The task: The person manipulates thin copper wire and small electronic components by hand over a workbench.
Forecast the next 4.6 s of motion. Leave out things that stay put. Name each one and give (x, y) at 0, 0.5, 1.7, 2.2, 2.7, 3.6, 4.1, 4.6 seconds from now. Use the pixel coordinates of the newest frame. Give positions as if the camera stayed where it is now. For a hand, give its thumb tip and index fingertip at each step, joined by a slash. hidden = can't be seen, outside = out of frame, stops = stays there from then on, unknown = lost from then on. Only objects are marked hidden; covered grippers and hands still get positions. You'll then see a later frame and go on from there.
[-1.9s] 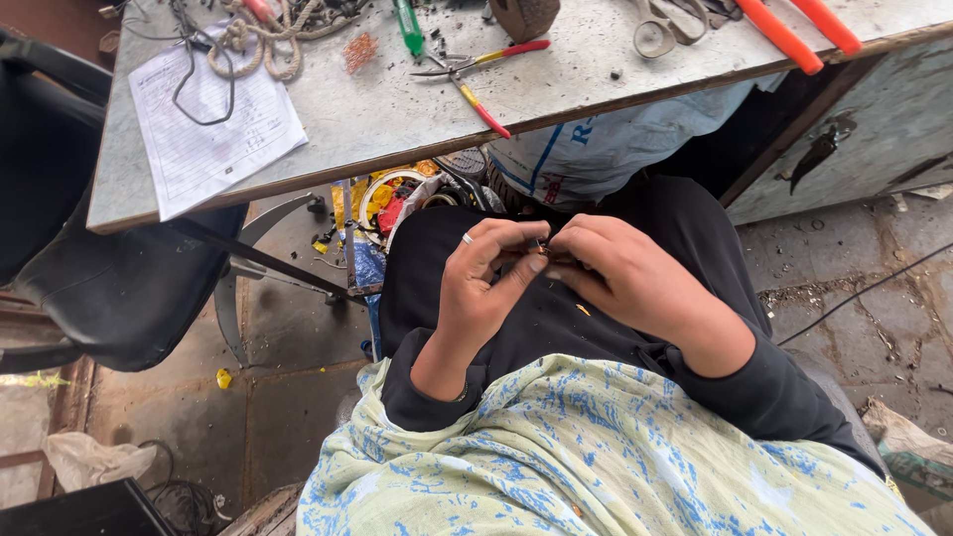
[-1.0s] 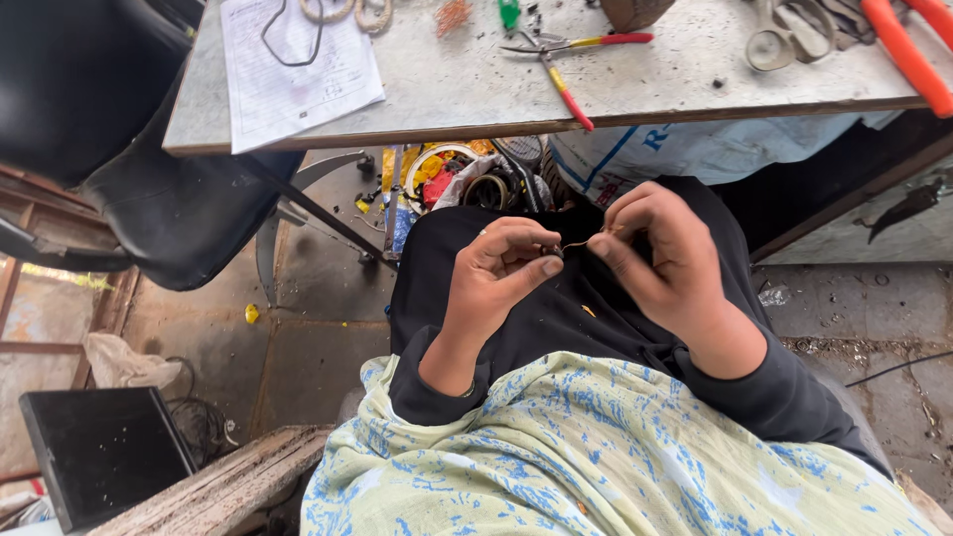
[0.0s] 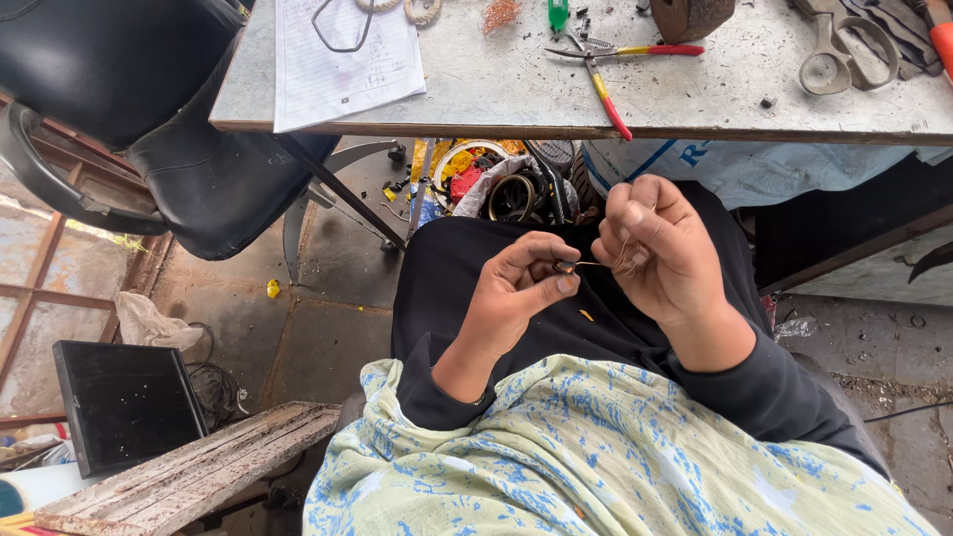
small black coil bobbin: (566, 268) (559, 262) (554, 275) (540, 264) hidden hidden hidden hidden
thin copper wire strand: (618, 259) (611, 254) (579, 256) (582, 247) (585, 238) (522, 244) (554, 261) hidden
left hand: (566, 280)/(565, 254) (562, 277)/(569, 255) (548, 277)/(556, 258) (546, 269)/(543, 225) (565, 271)/(574, 263) (506, 244)/(511, 240) (535, 260)/(538, 252) (535, 260)/(531, 222)
right hand: (627, 214)/(647, 231) (615, 228)/(657, 248) (583, 219)/(579, 216) (542, 263)/(530, 244) (586, 252)/(584, 248) (562, 270)/(559, 248) (570, 256)/(598, 257) (551, 278)/(506, 242)

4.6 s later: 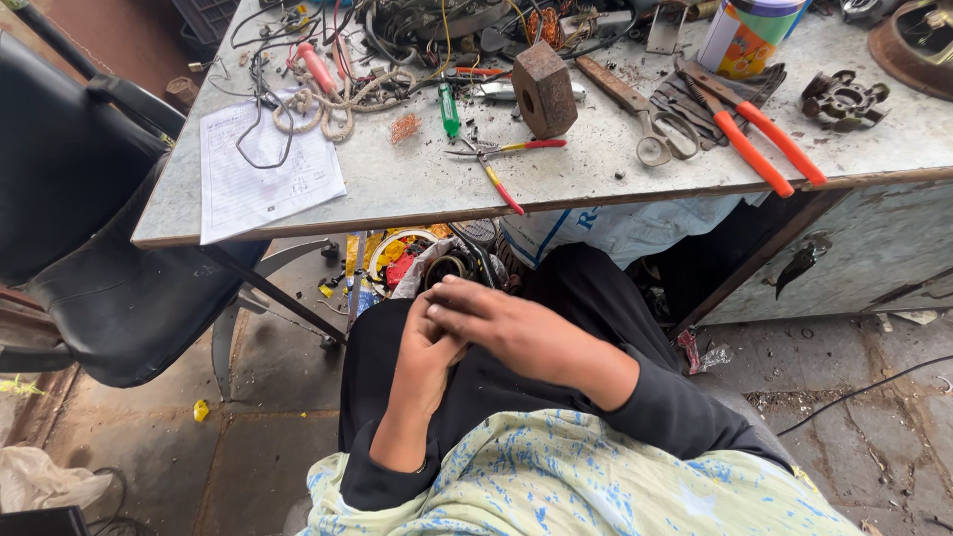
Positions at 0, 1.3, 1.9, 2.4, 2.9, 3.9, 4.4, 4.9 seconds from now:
small black coil bobbin: hidden (439, 297) (471, 315) (485, 328) (495, 335) (429, 308) (435, 313) (400, 300)
thin copper wire strand: hidden (459, 304) (482, 294) (503, 291) (519, 322) (480, 308) (518, 295) (455, 279)
left hand: (464, 322)/(455, 289) (429, 306)/(437, 285) (479, 329)/(463, 307) (482, 343)/(472, 323) (498, 353)/(493, 334) (440, 321)/(421, 305) (432, 325)/(417, 303) (409, 315)/(397, 293)
right hand: (477, 335)/(431, 308) (473, 311)/(471, 300) (500, 274)/(496, 271) (538, 245)/(526, 252) (549, 267)/(536, 273) (529, 315)/(520, 302) (610, 281)/(600, 264) unknown

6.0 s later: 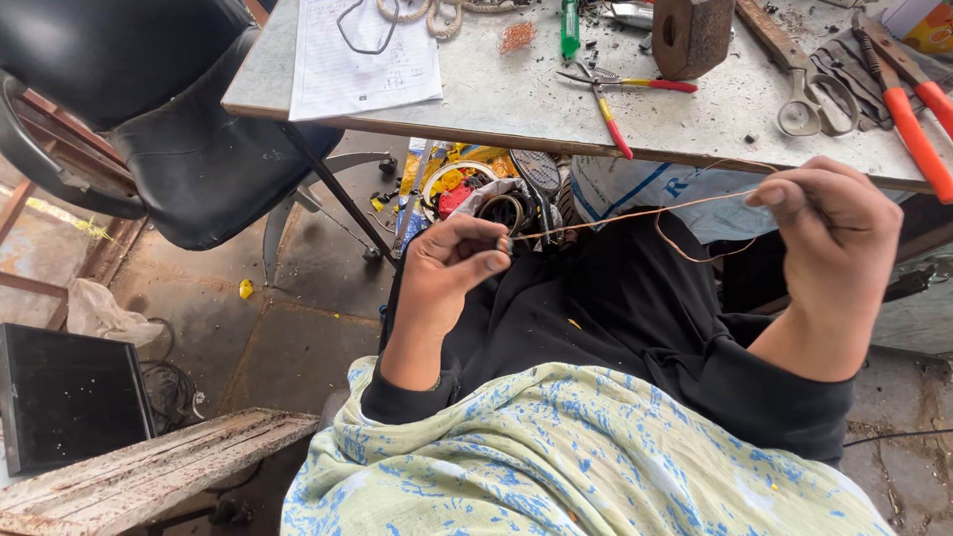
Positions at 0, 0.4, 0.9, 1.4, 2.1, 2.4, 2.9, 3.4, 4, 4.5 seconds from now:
small black coil bobbin: (505, 244) (519, 250) (518, 243) (527, 251) (541, 258) (539, 266) (572, 297) (532, 253) (539, 266) (521, 264)
thin copper wire strand: (655, 211) (596, 222) (571, 248) (566, 270) (559, 264) (590, 254) (609, 252) (587, 276) (547, 277) (568, 266)
left hand: (500, 259)/(495, 230) (517, 265)/(513, 236) (512, 257)/(513, 233) (511, 246)/(530, 240) (542, 267)/(539, 246) (536, 280)/(531, 257) (560, 304)/(564, 281) (538, 268)/(530, 246) (534, 279)/(533, 257) (510, 268)/(523, 247)
right hand: (759, 187)/(757, 193) (626, 224)/(634, 179) (563, 265)/(561, 251) (568, 286)/(572, 275) (563, 278)/(594, 287) (615, 225)/(641, 241) (669, 208)/(659, 223) (612, 254)/(638, 256) (544, 311)/(567, 290) (597, 259)/(625, 261)

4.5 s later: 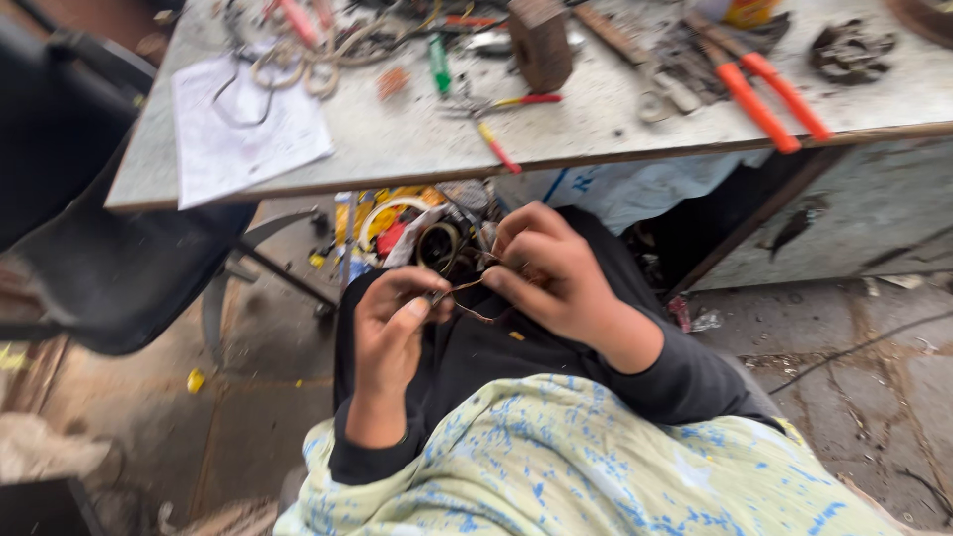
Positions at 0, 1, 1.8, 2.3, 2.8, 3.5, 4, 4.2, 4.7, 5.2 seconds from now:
small black coil bobbin: (432, 298) (498, 322) hidden hidden hidden hidden hidden hidden hidden hidden
thin copper wire strand: (471, 290) (501, 291) (471, 286) (454, 284) (451, 286) (475, 292) (473, 296) (471, 297) (463, 301) (444, 292)
small pliers with red and yellow handles: (488, 118) (488, 118) (488, 118) (487, 121) (539, 105) outside hidden hidden hidden hidden
left hand: (423, 303)/(430, 281) (494, 331)/(489, 263) (477, 301)/(478, 279) (440, 289)/(437, 275) (441, 296)/(439, 281) (464, 303)/(462, 287) (456, 302)/(458, 288) (456, 303)/(457, 290) (449, 305)/(452, 292) (429, 297)/(433, 286)
right hand: (489, 279)/(514, 275) (498, 269)/(509, 276) (461, 309)/(447, 239) (491, 184)/(490, 143) (584, 131)/(571, 114) outside/(952, 2) outside unknown

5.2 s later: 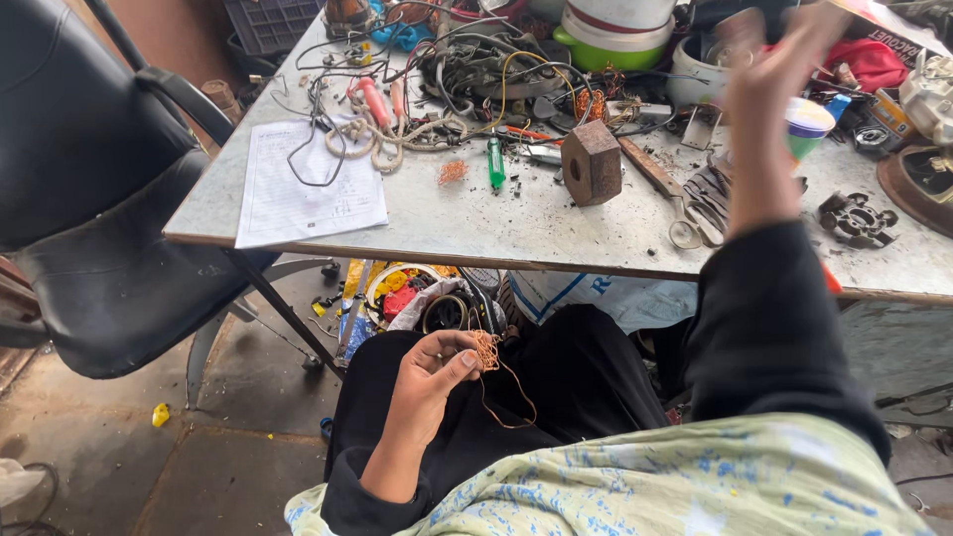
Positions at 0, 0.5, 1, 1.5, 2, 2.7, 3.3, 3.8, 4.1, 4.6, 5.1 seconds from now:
small black coil bobbin: hidden hidden (493, 355) (490, 352) (487, 349) (499, 358) (482, 354) (402, 318) (496, 327) (476, 337) (490, 348)
thin copper wire strand: (484, 353) (495, 360) (536, 402) (545, 350) (520, 384) (516, 347) (548, 356) (576, 304) (551, 310) (557, 335) (539, 357)
left hand: (469, 355)/(473, 345) (479, 357)/(479, 336) (487, 367)/(484, 343) (522, 385)/(535, 356) (495, 353)/(492, 330) (499, 379)/(497, 347) (488, 366)/(484, 336) (411, 330)/(405, 307) (498, 342)/(500, 312) (479, 358)/(483, 323) (493, 366)/(498, 330)
right hand: (716, 46)/(769, 5) (499, 355)/(471, 309) (507, 376)/(510, 360) (551, 323)/(554, 319) (513, 361)/(497, 313) (532, 355)/(523, 339) (615, 373)/(602, 353) (714, 334)/(704, 308) (694, 284)/(694, 248) (592, 354)/(588, 343) (549, 373)/(540, 359)

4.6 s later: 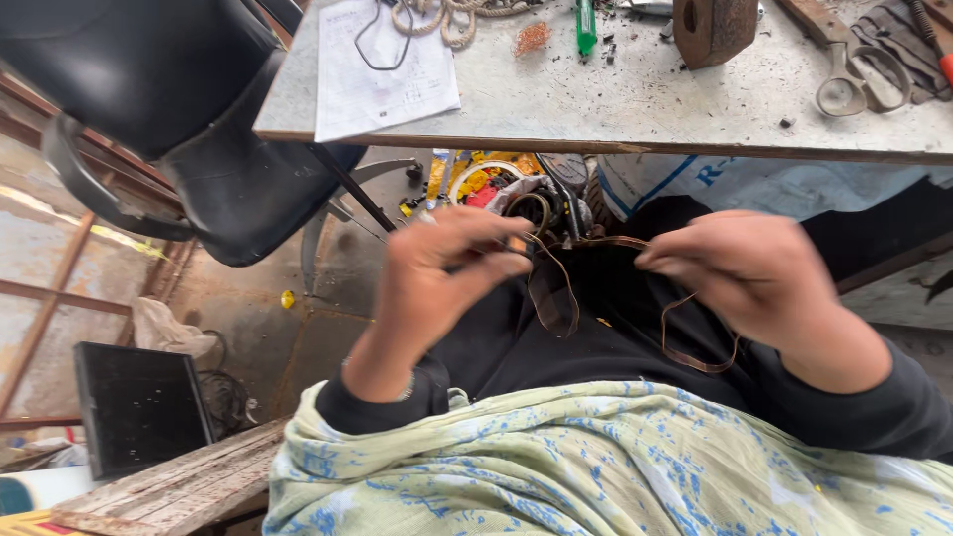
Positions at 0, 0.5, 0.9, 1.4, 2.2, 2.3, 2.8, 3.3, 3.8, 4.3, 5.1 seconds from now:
small black coil bobbin: (520, 244) (533, 256) (521, 250) (544, 234) (584, 327) (686, 287) (625, 379) (568, 254) (612, 274) (629, 239) (638, 223)
thin copper wire strand: (618, 243) (594, 267) (672, 255) (706, 216) (703, 286) (750, 234) (733, 257) (601, 258) (675, 253) (724, 266) (787, 251)
left hand: (523, 266)/(528, 229) (537, 276)/(542, 236) (512, 265)/(516, 225) (530, 249)/(533, 215) (572, 334)/(575, 314) (570, 313)/(567, 293) (657, 345)/(662, 310) (564, 260)/(566, 243) (605, 289)/(618, 264) (625, 258)/(640, 225) (637, 239)/(641, 214)
right hand: (663, 265)/(658, 253) (608, 285)/(599, 269) (700, 258)/(693, 247) (787, 233)/(761, 223) (792, 259)/(815, 265) (764, 238)/(810, 224) (683, 249)/(699, 187) (620, 291)/(610, 239) (710, 257)/(708, 235) (788, 302)/(781, 267) (927, 285)/(924, 268)

